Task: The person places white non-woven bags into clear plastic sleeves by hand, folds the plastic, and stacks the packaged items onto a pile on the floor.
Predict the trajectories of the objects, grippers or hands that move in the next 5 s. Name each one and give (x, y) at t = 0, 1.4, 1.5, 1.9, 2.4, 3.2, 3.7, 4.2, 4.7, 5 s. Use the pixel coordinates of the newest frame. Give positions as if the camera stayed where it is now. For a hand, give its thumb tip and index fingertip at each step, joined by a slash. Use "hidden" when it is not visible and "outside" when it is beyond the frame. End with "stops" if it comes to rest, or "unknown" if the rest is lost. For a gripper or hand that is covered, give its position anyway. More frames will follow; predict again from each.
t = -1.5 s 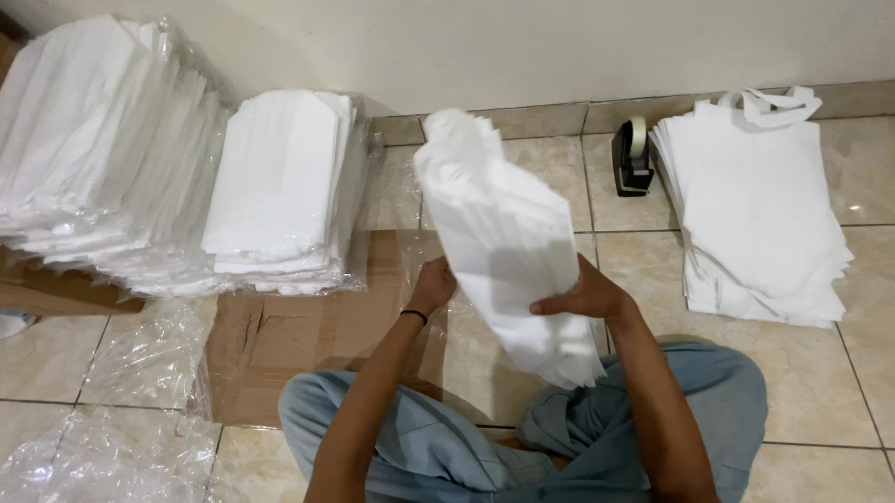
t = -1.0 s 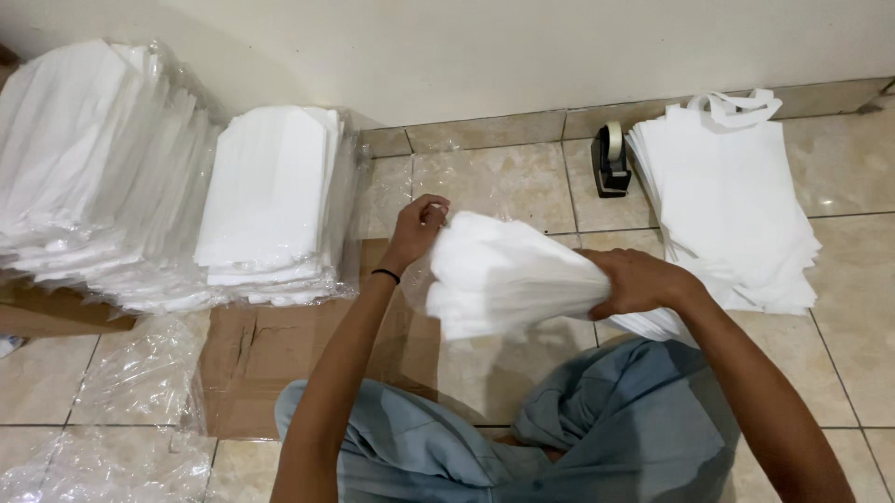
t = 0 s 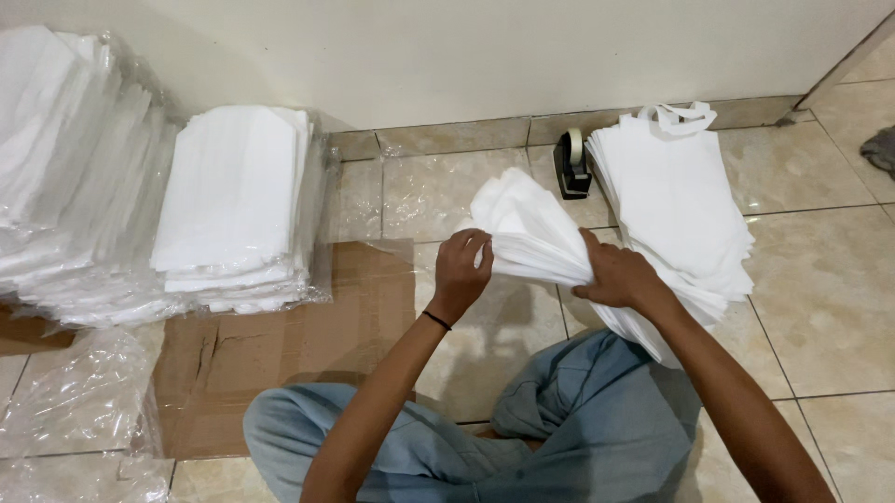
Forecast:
bundle of white non-woven bags: (573, 263) (509, 278) (510, 278) (504, 278) (488, 280) (500, 272) (498, 215) (473, 199) (459, 229) (453, 242)
clear plastic sleeve: (427, 203) (464, 190) (462, 191) (460, 190) (461, 192) (477, 200) (499, 203) (468, 186) (457, 225) (452, 245)
left hand: (485, 244)/(489, 239) (468, 312)/(434, 287) (461, 303)/(439, 286) (459, 304)/(436, 284) (438, 294)/(431, 286) (443, 302)/(450, 293) (436, 308)/(443, 302) (508, 336)/(482, 300) (484, 325)/(491, 318) (482, 343)/(495, 328)
right hand: (573, 294)/(580, 234) (520, 261)/(509, 273) (520, 263)/(509, 274) (515, 262)/(504, 277) (498, 271)/(493, 281) (517, 267)/(503, 271) (477, 228)/(511, 219) (465, 240)/(510, 207) (455, 261)/(486, 222) (449, 266)/(477, 228)

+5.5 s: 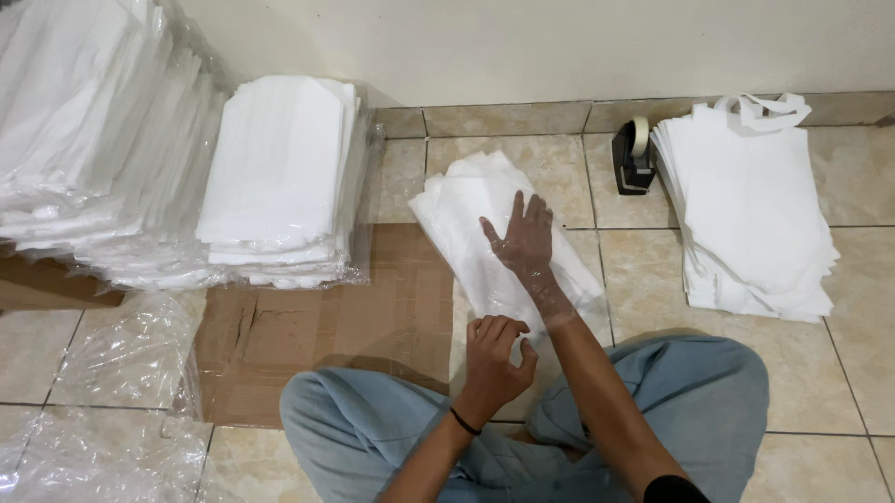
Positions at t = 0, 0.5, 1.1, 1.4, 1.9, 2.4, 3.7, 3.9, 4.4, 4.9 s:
bundle of white non-woven bags: (502, 245) (503, 247) (505, 232) (501, 228) (504, 226) (501, 209) stops
clear plastic sleeve: (502, 250) (503, 252) (506, 242) (502, 238) (504, 237) (510, 240) (502, 226) stops
left hand: (522, 343)/(530, 334) (527, 347)/(530, 331) (491, 355)/(475, 325) (500, 357)/(490, 311) (500, 343)/(468, 306) (531, 354)/(537, 330) (496, 338)/(508, 303) (503, 336)/(524, 301) (505, 332)/(523, 304) (509, 327)/(516, 288)
right hand: (480, 220)/(520, 195) (494, 257)/(502, 237) (482, 312)/(476, 267) (476, 297)/(472, 264) (474, 292)/(472, 257) (608, 295)/(597, 287) (579, 312)/(561, 297) (573, 310)/(548, 293) (571, 315)/(545, 301) (572, 310)/(546, 286)

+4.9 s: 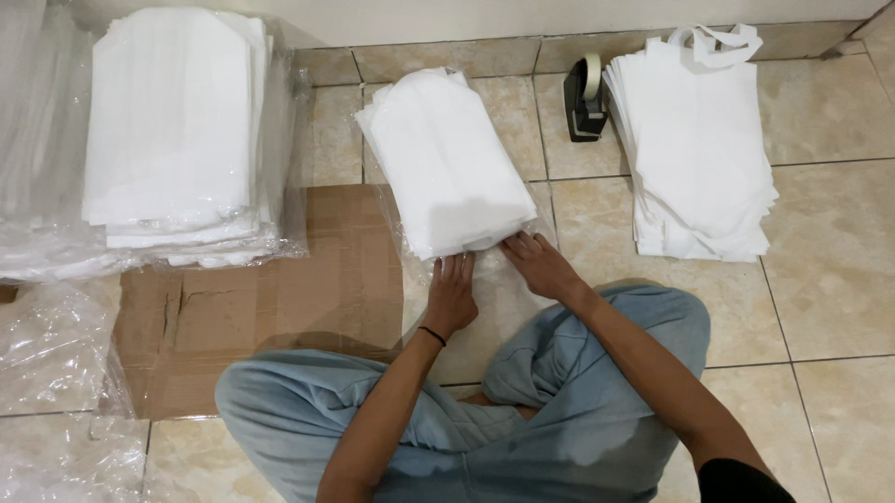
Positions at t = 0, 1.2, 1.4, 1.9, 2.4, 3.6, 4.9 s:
left hand: (465, 293)/(470, 252) (477, 261)/(471, 261) (468, 249)/(465, 250) (456, 243)/(459, 240) (478, 267)/(478, 251) (508, 302)/(481, 252) (508, 310)/(496, 253)
right hand: (528, 269)/(501, 247) (510, 239)/(513, 238) (518, 236)/(522, 225) (499, 219)/(498, 214) (534, 220)/(513, 209) (532, 266)/(503, 250) (527, 265)/(517, 255)

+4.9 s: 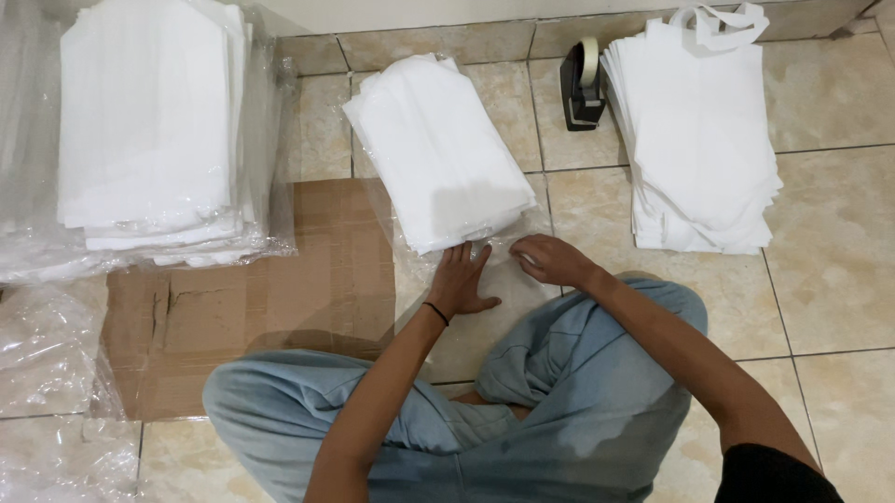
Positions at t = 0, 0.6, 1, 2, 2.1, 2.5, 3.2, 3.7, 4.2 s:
left hand: (499, 306)/(487, 247) (497, 292)/(478, 243) (495, 289)/(476, 234) (470, 289)/(465, 252) (467, 277)/(460, 252) (455, 254)/(447, 248) (465, 238)/(455, 236) (463, 220)/(464, 222) (445, 212)/(441, 215)
right hand: (519, 260)/(508, 250) (508, 244)/(508, 237) (501, 227)/(497, 223) (497, 210)/(497, 203) (498, 209)/(499, 203) (492, 204)/(491, 202) (491, 200)/(489, 198) (484, 199)/(490, 195) (484, 198)/(496, 202)

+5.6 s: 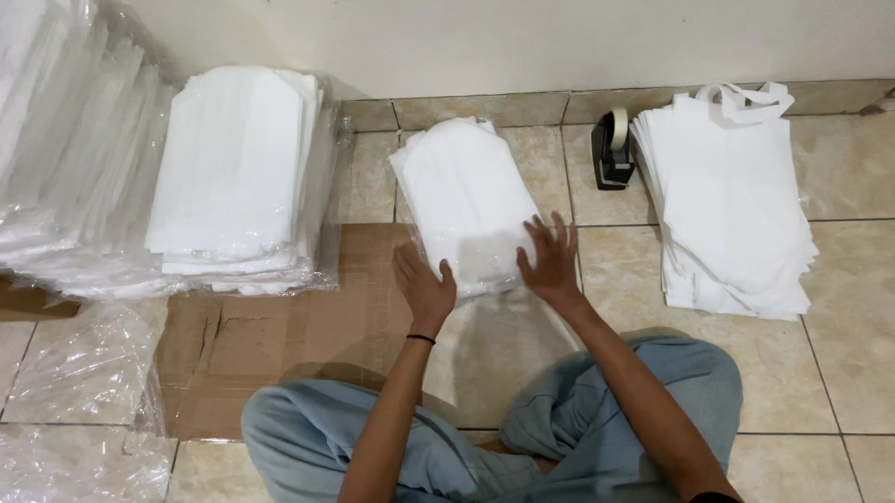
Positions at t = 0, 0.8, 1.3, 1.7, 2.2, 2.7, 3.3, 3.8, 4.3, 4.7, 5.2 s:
clear plastic sleeve: (467, 210) (465, 218) (473, 221) (472, 221) (473, 224) (466, 224) (463, 224) (463, 222) (466, 219) (466, 218) (465, 228)
left hand: (445, 263)/(406, 246) (411, 273)/(402, 273) (439, 292)/(430, 282) (409, 282)/(418, 280) (426, 312)/(400, 279) (408, 345)/(404, 280) (424, 307)/(418, 306) (391, 291)/(399, 296) (365, 288)/(363, 289) (390, 295)/(402, 261) (404, 275)/(425, 254)
right hand: (520, 249)/(525, 223) (495, 300)/(540, 250) (518, 284)/(544, 259) (527, 299)/(555, 265) (553, 303)/(554, 283) (546, 317)/(546, 249) (540, 313)/(528, 289) (548, 278)/(544, 281) (555, 264)/(557, 262) (574, 274)/(554, 233) (522, 295)/(519, 247)

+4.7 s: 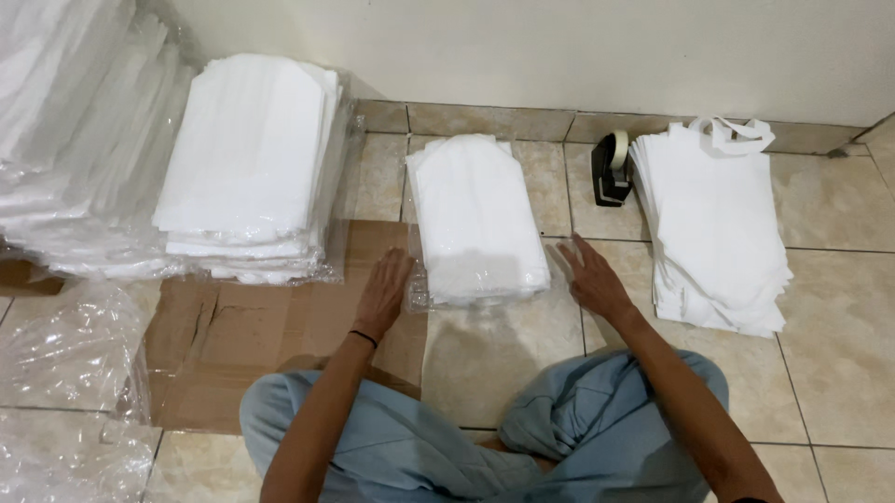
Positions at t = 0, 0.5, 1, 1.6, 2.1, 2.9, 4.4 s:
bundle of white non-woven bags: (475, 219) (477, 227) (478, 230) (465, 290) (475, 283) (228, 125) (242, 147)
clear plastic sleeve: (475, 222) (477, 230) (475, 230) (464, 290) (474, 285) (229, 126) (243, 148)
left hand: (395, 292)/(411, 259) (410, 274)/(434, 254) (400, 157)/(383, 169) (415, 298)/(399, 297) (429, 274)/(399, 270) (155, 137)/(130, 123) (225, 197)/(201, 183)
right hand: (575, 282)/(558, 242) (530, 296)/(528, 251) (557, 160)/(558, 163) (508, 285)/(518, 298) (518, 271)/(524, 283) (272, 160)/(302, 135) (221, 108)/(236, 76)

